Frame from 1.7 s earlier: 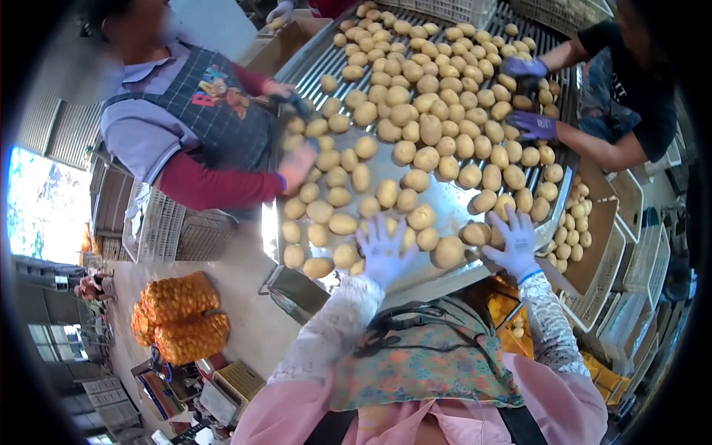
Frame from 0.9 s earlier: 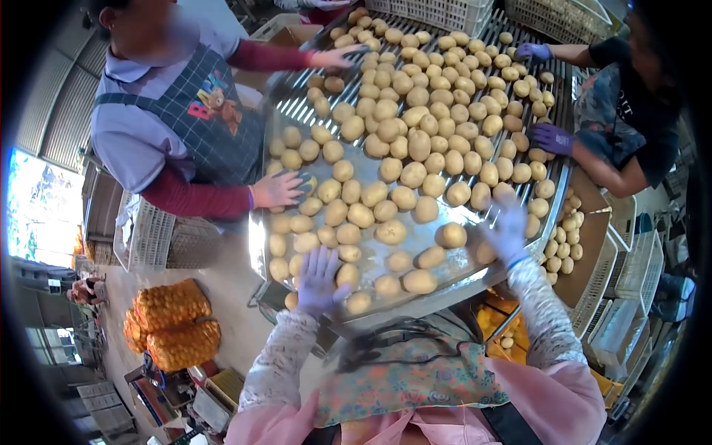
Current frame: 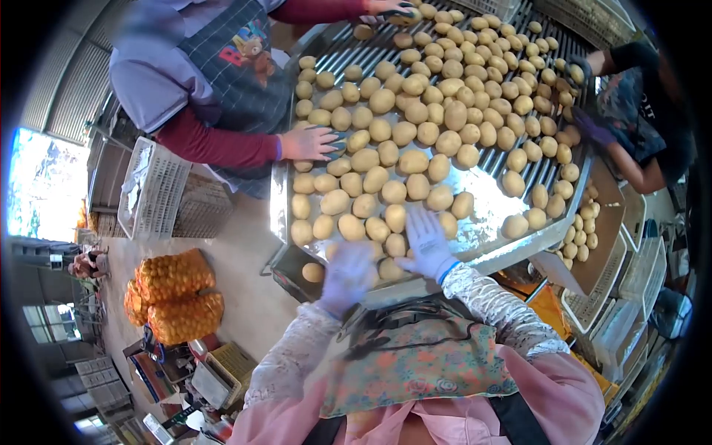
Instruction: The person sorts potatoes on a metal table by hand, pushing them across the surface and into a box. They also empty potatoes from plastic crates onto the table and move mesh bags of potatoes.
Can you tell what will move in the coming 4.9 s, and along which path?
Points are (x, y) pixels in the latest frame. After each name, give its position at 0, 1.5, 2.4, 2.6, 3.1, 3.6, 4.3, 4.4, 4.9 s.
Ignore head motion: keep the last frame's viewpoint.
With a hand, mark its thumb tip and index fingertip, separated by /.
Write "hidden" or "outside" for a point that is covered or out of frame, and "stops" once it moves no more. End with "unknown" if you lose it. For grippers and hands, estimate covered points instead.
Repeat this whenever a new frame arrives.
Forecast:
loose yellow potatoes: (373, 228) (392, 216) (385, 197) (399, 198) (408, 201) (397, 204) (417, 203) (420, 212) (400, 221)
small yellow potato: hidden hidden hidden hidden hidden (465, 126) (552, 311) (545, 320) hidden
left hand: (373, 269)/(371, 245) (382, 249)/(376, 222) (390, 233)/(381, 206) (373, 204)/(360, 179) (418, 253)/(416, 222) (423, 238)/(406, 212) (420, 208)/(399, 179) (432, 229)/(421, 196) (343, 249)/(325, 228)
right hand: (399, 257)/(404, 218) (585, 250)/(589, 243) (415, 248)/(408, 232) (481, 192)/(478, 179) (473, 197)/(471, 175) (447, 154)/(443, 137) (553, 302)/(554, 298) (549, 311)/(549, 309) (474, 258)/(475, 229)

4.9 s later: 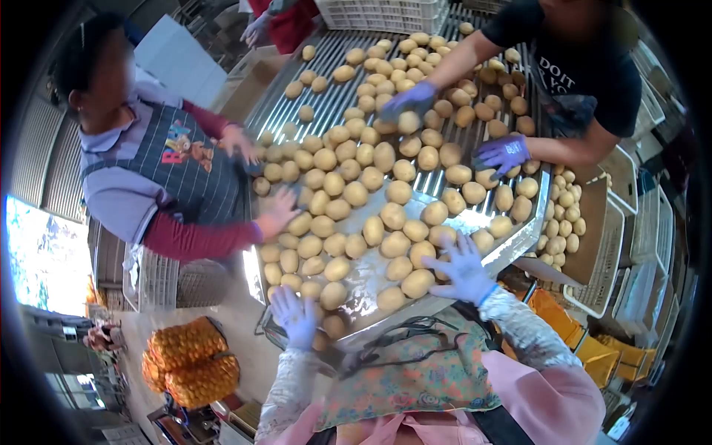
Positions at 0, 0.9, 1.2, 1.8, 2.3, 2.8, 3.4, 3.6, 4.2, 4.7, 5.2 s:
loose yellow potatoes: (356, 267) (359, 259) (345, 264) (345, 245) (335, 267) (356, 254) (344, 260) (353, 268) (356, 264) (340, 262) (350, 262)
round tan potato: hidden hidden hidden (419, 197) (407, 212) hidden hidden hidden hidden hidden hidden
oval tan potato: hidden hidden hidden hidden hidden hidden hidden hidden hidden (439, 186) (559, 224)
left hand: (314, 301)/(294, 285) (381, 296)/(367, 269) (322, 310)/(303, 291) (350, 242)/(322, 226) (316, 301)/(296, 281) (367, 260)/(352, 239) (364, 286)/(345, 260) (337, 270)/(315, 247) (345, 306)/(332, 280) (346, 287)/(323, 265) (336, 269)/(320, 247)
right hand: (436, 287)/(431, 259) (434, 249)/(426, 217) (391, 298)/(372, 285) (409, 186)/(405, 175) (409, 222)/(403, 198) (546, 216)/(557, 196) (391, 282)/(378, 262) (484, 218)/(484, 202) (409, 276)/(406, 250) (430, 193)/(434, 169) (544, 224)/(560, 206)

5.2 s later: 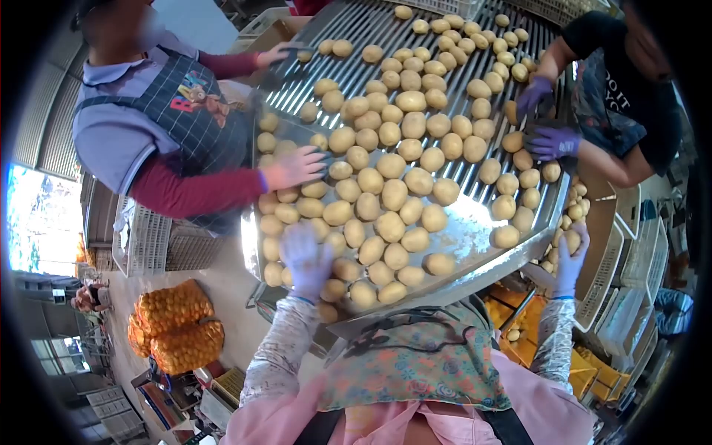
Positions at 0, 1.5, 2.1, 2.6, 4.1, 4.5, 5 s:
loose yellow potatoes: (356, 245) (356, 253) (349, 254) (353, 241) (338, 248) (356, 241) (368, 236)
left hand: (340, 251)/(325, 226) (335, 265)/(313, 242) (323, 305)/(308, 281) (357, 247)/(336, 219) (305, 287)/(286, 269) (336, 249)/(312, 227) (368, 293)/(356, 263)
right hand: (556, 239)/(574, 224) (561, 234)/(585, 219) (389, 295)/(369, 267) (476, 223)/(485, 197) (361, 303)/(335, 292) (430, 266)/(420, 258) (425, 256)/(416, 229)

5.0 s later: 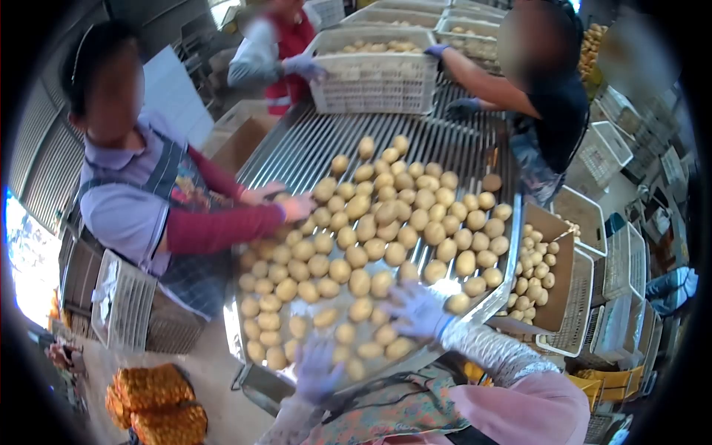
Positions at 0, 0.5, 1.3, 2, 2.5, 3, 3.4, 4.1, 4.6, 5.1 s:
loose yellow potatoes: (339, 317) (328, 312) (329, 317) (345, 298) (322, 324) (346, 328) (347, 327) (331, 329) (327, 330) (346, 326)
round brownish potato: hidden hidden hidden hidden hidden hidden hidden (396, 296) (404, 294) (469, 321)
left hand: (346, 366)/(331, 342) (326, 354)/(313, 335) (329, 379)/(312, 356) (350, 313)/(325, 293) (328, 378)/(314, 356) (327, 347)/(304, 325) (368, 368)/(354, 340) (346, 366)/(332, 342) (375, 351)/(360, 325) (372, 344)/(360, 317)
right hand: (393, 328)/(381, 306) (360, 365)/(342, 351) (384, 343)/(368, 317) (418, 284)/(419, 260) (371, 357)/(355, 334) (412, 337)/(406, 315) (409, 325)/(410, 294) (382, 366)/(369, 353) (396, 308)/(403, 283) (459, 328)/(464, 308)

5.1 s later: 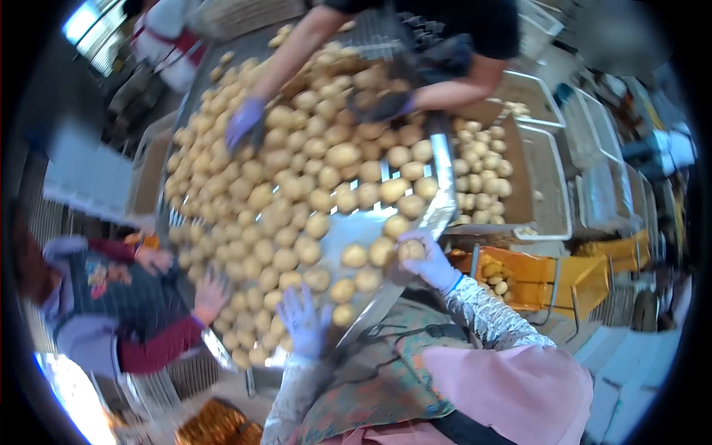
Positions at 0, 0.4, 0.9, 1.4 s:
loose yellow potatoes: (295, 300) (292, 297) (286, 315) (279, 309)
round brownish potato: (412, 251) (577, 207) hidden hidden
left hand: (329, 308)/(304, 286) (291, 318)/(265, 302) (309, 349)/(291, 333) (286, 327)/(261, 315)
right hand: (403, 264)/(402, 238) (560, 199)/(584, 186) (351, 306)/(326, 286) (330, 331)/(309, 324)

